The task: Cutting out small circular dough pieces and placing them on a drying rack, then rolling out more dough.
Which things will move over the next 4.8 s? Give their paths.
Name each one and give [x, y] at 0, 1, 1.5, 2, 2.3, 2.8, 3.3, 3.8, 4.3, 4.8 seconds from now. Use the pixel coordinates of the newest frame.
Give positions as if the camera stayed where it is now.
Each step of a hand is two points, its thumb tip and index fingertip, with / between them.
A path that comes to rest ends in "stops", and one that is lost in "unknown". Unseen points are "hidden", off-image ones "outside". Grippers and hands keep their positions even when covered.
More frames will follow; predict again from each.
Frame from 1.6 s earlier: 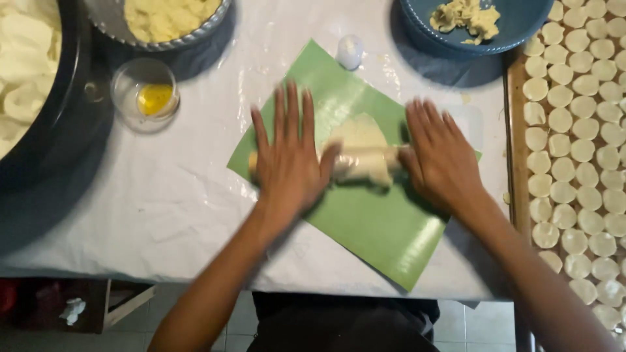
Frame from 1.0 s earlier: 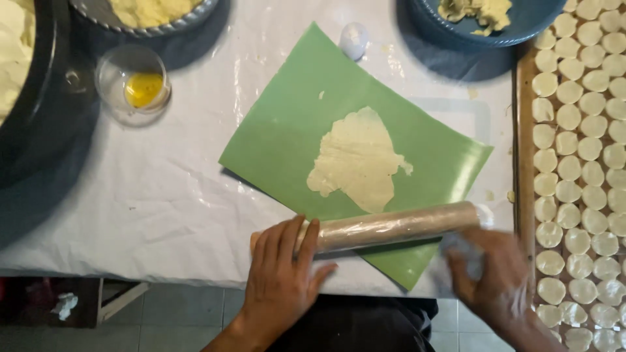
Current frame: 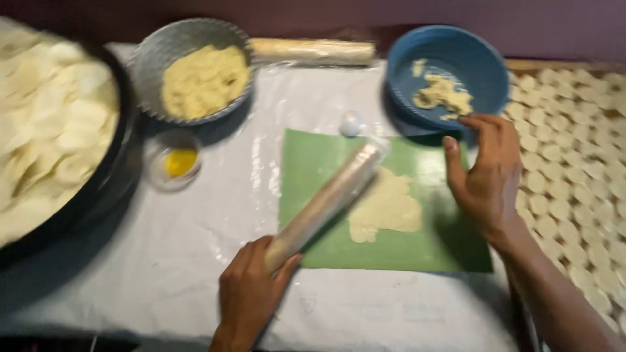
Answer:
plastic-wrapped rolling pin: [323, 208] [315, 196] [369, 219] [336, 210] [369, 178] [363, 114] [379, 120] [375, 114] [429, 138] [484, 201]
small lump of dough: hidden hidden hidden hidden hidden hidden [463, 121] [457, 134] [428, 229] hidden
left hand: [296, 262]/[273, 242] [292, 252]/[271, 242] [300, 211]/[299, 206] [366, 207]/[364, 204] [307, 197]/[300, 180] [357, 203]/[342, 198] [382, 194]/[362, 201] [373, 196]/[357, 200] [398, 224]/[379, 205] [391, 233]/[396, 214]
right hand: [444, 146]/[459, 125] [285, 188]/[290, 171] [367, 252]/[381, 239] [389, 245]/[394, 218] [472, 142]/[484, 122] [457, 113]/[460, 111] [459, 133]/[466, 131] [470, 143]/[469, 132] [427, 242]/[423, 230] [435, 253]/[435, 246]

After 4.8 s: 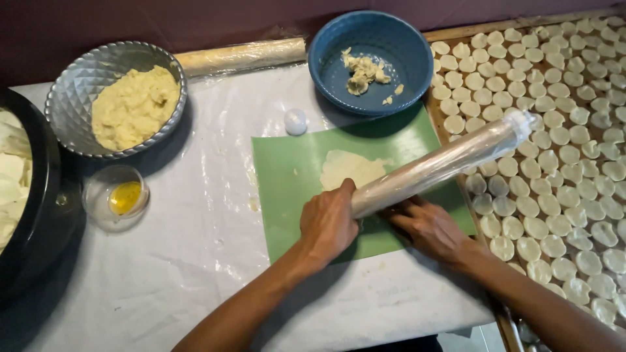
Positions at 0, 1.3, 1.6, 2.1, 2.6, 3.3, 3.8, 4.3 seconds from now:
plastic-wrapped rolling pin: [425, 171] [360, 187] [347, 183] [343, 198] [347, 188] [347, 204] [349, 237] [344, 209]
left hand: [347, 220]/[349, 200] [333, 212]/[300, 188] [325, 180]/[301, 172] [318, 210]/[318, 185] [315, 176]/[300, 149] [326, 197]/[302, 184] [325, 248]/[316, 217] [319, 196]/[298, 164]
right hand: [395, 231]/[394, 224] [481, 140]/[481, 131] [383, 159]/[385, 135] [382, 204]/[383, 174] [382, 165]/[394, 132] [394, 193]/[402, 181] [393, 239]/[392, 204] [385, 188]/[394, 148]

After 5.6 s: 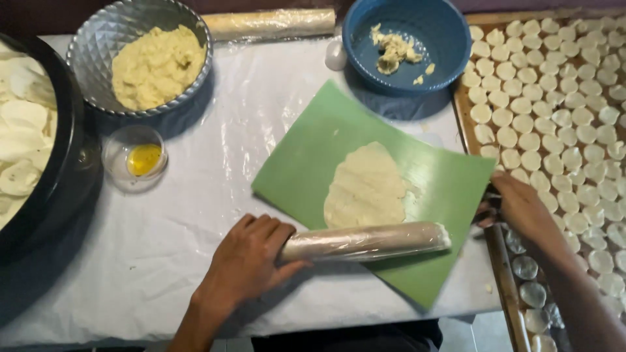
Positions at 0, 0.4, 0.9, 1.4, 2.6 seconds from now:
plastic-wrapped rolling pin: [347, 242] [315, 249] [335, 245] [323, 225] [319, 217]
green plastic mat: [374, 194] [371, 202] [325, 190] stops
flattened dough sheet: [368, 192] [363, 199] [315, 194] stops
left hand: [303, 264]/[290, 236] [279, 271]/[271, 238] [306, 273]/[297, 236] [303, 215]/[274, 185] [292, 237]/[288, 206]
right hand: [498, 173]/[474, 188] [462, 233]/[466, 208] [422, 285]/[424, 269] [344, 197]/[349, 161] [389, 170]/[397, 151]

